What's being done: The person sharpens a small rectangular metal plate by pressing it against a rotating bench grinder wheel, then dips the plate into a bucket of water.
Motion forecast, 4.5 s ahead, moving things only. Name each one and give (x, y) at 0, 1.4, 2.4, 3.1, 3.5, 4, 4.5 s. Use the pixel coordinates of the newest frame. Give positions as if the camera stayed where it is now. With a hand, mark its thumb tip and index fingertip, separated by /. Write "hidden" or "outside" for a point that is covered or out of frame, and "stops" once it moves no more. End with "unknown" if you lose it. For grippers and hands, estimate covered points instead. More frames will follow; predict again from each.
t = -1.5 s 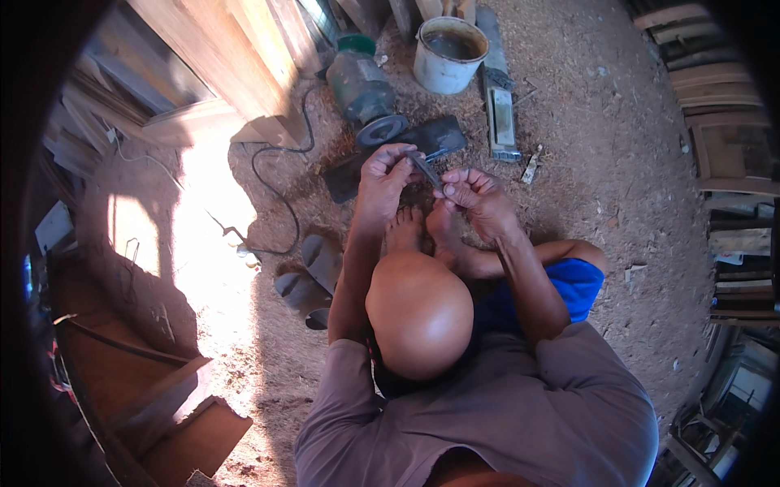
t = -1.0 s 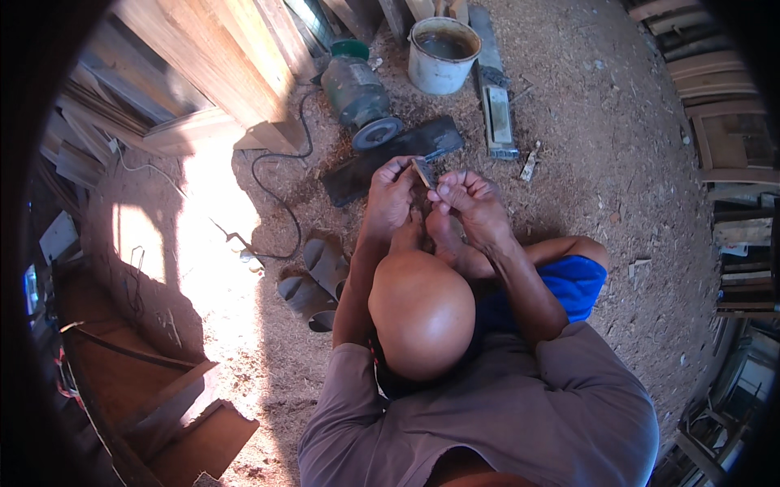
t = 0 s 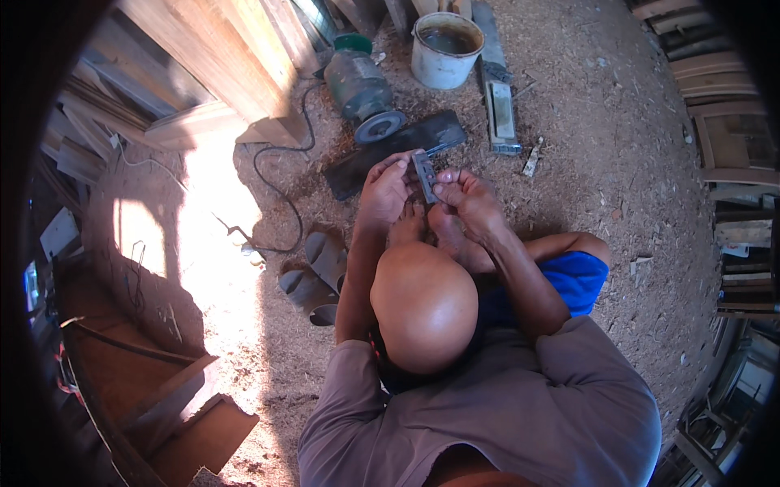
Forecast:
small rectangular slotted metal blade: (425, 177) (441, 154) (433, 162) (419, 184) (418, 183) (419, 188) (419, 195)
left hand: (409, 161)/(419, 155) (448, 167)/(448, 151) (441, 173)/(444, 152) (412, 180)/(434, 177) (412, 181)/(433, 178) (398, 180)/(428, 180) (395, 180)/(420, 179)
right hand: (436, 186)/(437, 184) (457, 162)/(451, 164) (451, 166)/(446, 167) (433, 188)/(429, 186) (432, 187)/(428, 185) (433, 193)/(427, 192) (433, 199)/(426, 199)

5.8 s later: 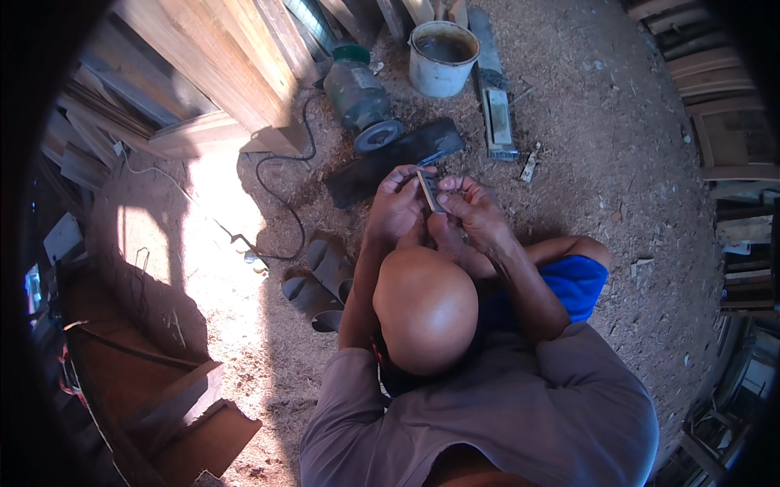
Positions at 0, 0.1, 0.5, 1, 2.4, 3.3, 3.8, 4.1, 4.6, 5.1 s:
small rectangular slotted metal blade: (430, 191) (431, 190) (425, 184) (425, 176) (387, 156) stops
left hand: (415, 178)/(418, 170) (420, 176)/(422, 171) (416, 176)/(420, 174) (407, 176)/(407, 172) (376, 167)/(374, 170) (377, 161)/(378, 162) stops
right hand: (442, 195)/(439, 189) (442, 194)/(438, 187) (438, 195)/(435, 184) (443, 179)/(438, 179) (400, 155)/(403, 153) (402, 151)/(405, 150) (399, 153)/(404, 152) (400, 153)/(404, 152) (403, 149)/(405, 150) (398, 153)/(404, 153)

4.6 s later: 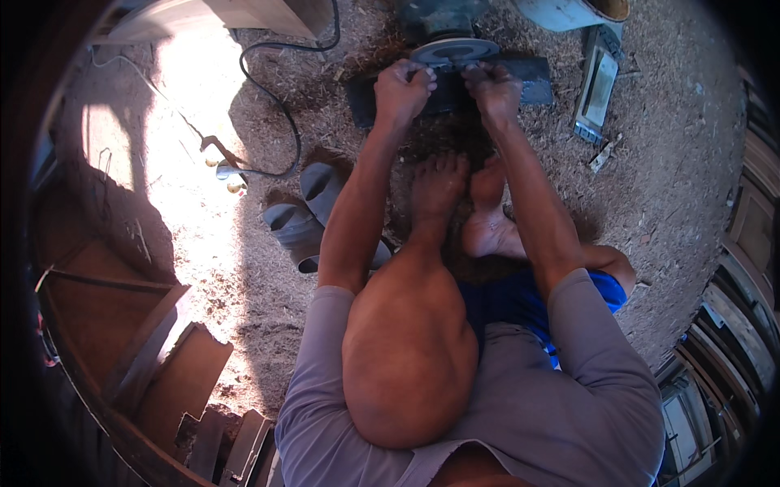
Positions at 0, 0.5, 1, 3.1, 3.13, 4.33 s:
left hand: (426, 70)/(426, 71) (419, 71)/(419, 72) (415, 71)/(415, 72) (410, 71)/(411, 73) (410, 71)/(411, 73) (420, 70)/(420, 72)
right hand: (467, 67)/(469, 69) (458, 70)/(465, 71) (458, 72)/(463, 71) (452, 71)/(458, 70) (452, 71)/(458, 70) (462, 69)/(464, 68)

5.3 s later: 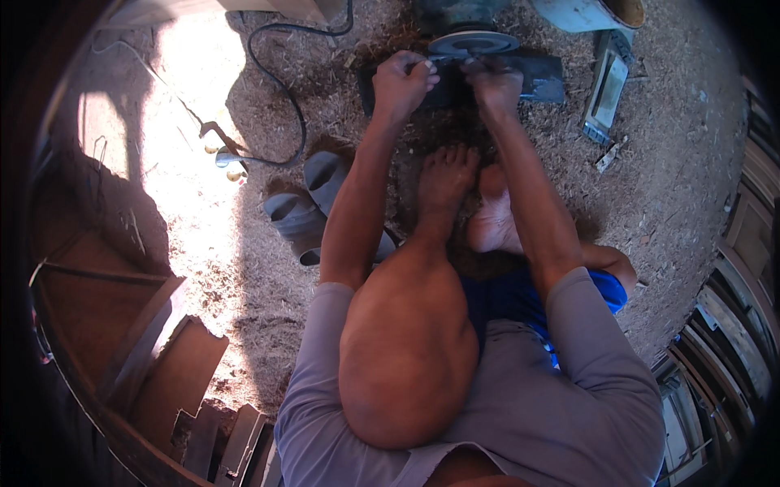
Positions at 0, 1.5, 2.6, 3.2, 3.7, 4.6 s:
small rectangular slotted metal blade: (448, 58) (448, 57) (567, 169) (576, 168) (566, 165) (550, 178)
left hand: (428, 62)/(428, 64) (424, 62)/(425, 62) (557, 132)/(565, 127) (565, 150)/(566, 151) (554, 145)/(552, 144) (549, 146)/(559, 142)
right hand: (469, 64)/(471, 61) (464, 64)/(472, 63) (582, 220)/(584, 213) (593, 209)/(588, 203) (590, 198)/(584, 194) (550, 191)/(544, 184)

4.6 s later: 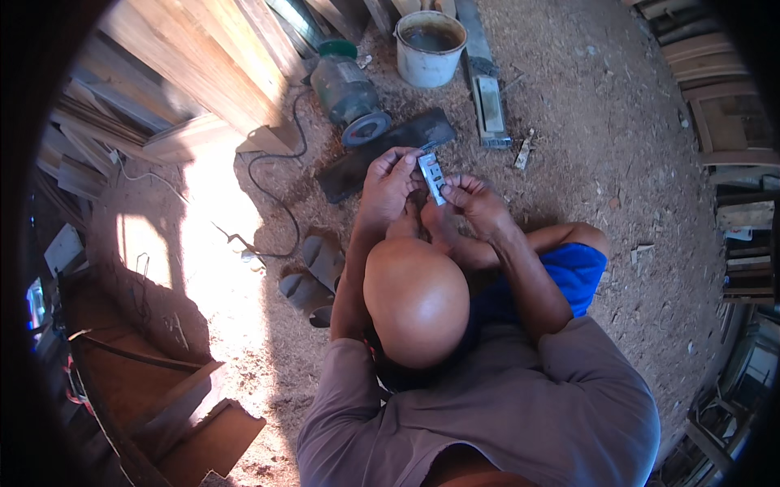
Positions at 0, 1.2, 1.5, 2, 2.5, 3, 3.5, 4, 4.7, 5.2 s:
small rectangular slotted metal blade: (433, 178) (420, 180) (420, 182) (417, 189) (416, 193) (423, 184) (437, 27) (411, 47) (366, 90) (365, 153)
left hand: (408, 156)/(420, 152) (403, 178)/(434, 176) (406, 179)/(432, 179) (405, 177)/(422, 176) (395, 176)/(421, 178) (395, 181)/(428, 170) (362, 217)/(385, 200) (346, 216)/(368, 202) (356, 205)/(359, 195) (348, 162)/(348, 156)
right hand: (444, 188)/(439, 187) (433, 186)/(430, 186) (433, 190)/(430, 189) (433, 197)/(428, 196) (433, 200)/(427, 198) (434, 183)/(427, 180) (436, 35)/(439, 34) (448, 53)/(450, 53) (372, 87)/(372, 86) (367, 148)/(365, 146)

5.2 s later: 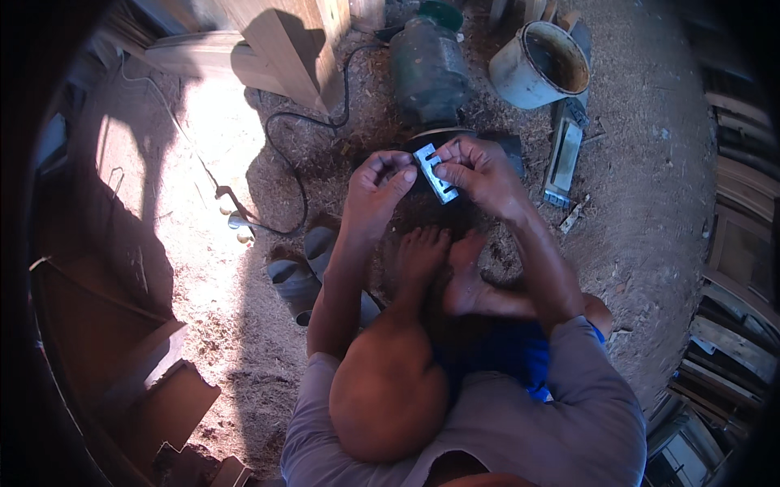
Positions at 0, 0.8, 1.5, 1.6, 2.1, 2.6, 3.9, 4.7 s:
small rectangular slotted metal blade: (435, 173) (401, 200) (402, 205) (404, 204) (406, 205) (430, 178) (431, 148) (430, 149)
left hand: (408, 172)/(408, 163) (393, 223)/(393, 193) (391, 200)/(398, 192) (392, 198)/(399, 192) (392, 197)/(400, 190) (406, 181)/(405, 180) (411, 151)/(409, 151) (414, 150)/(412, 150)
right hand: (440, 168)/(437, 162) (412, 206)/(410, 205) (416, 204)/(411, 212) (418, 202)/(412, 211) (420, 200)/(413, 210) (449, 181)/(445, 176) (444, 151)/(447, 149) (447, 149)/(450, 148)

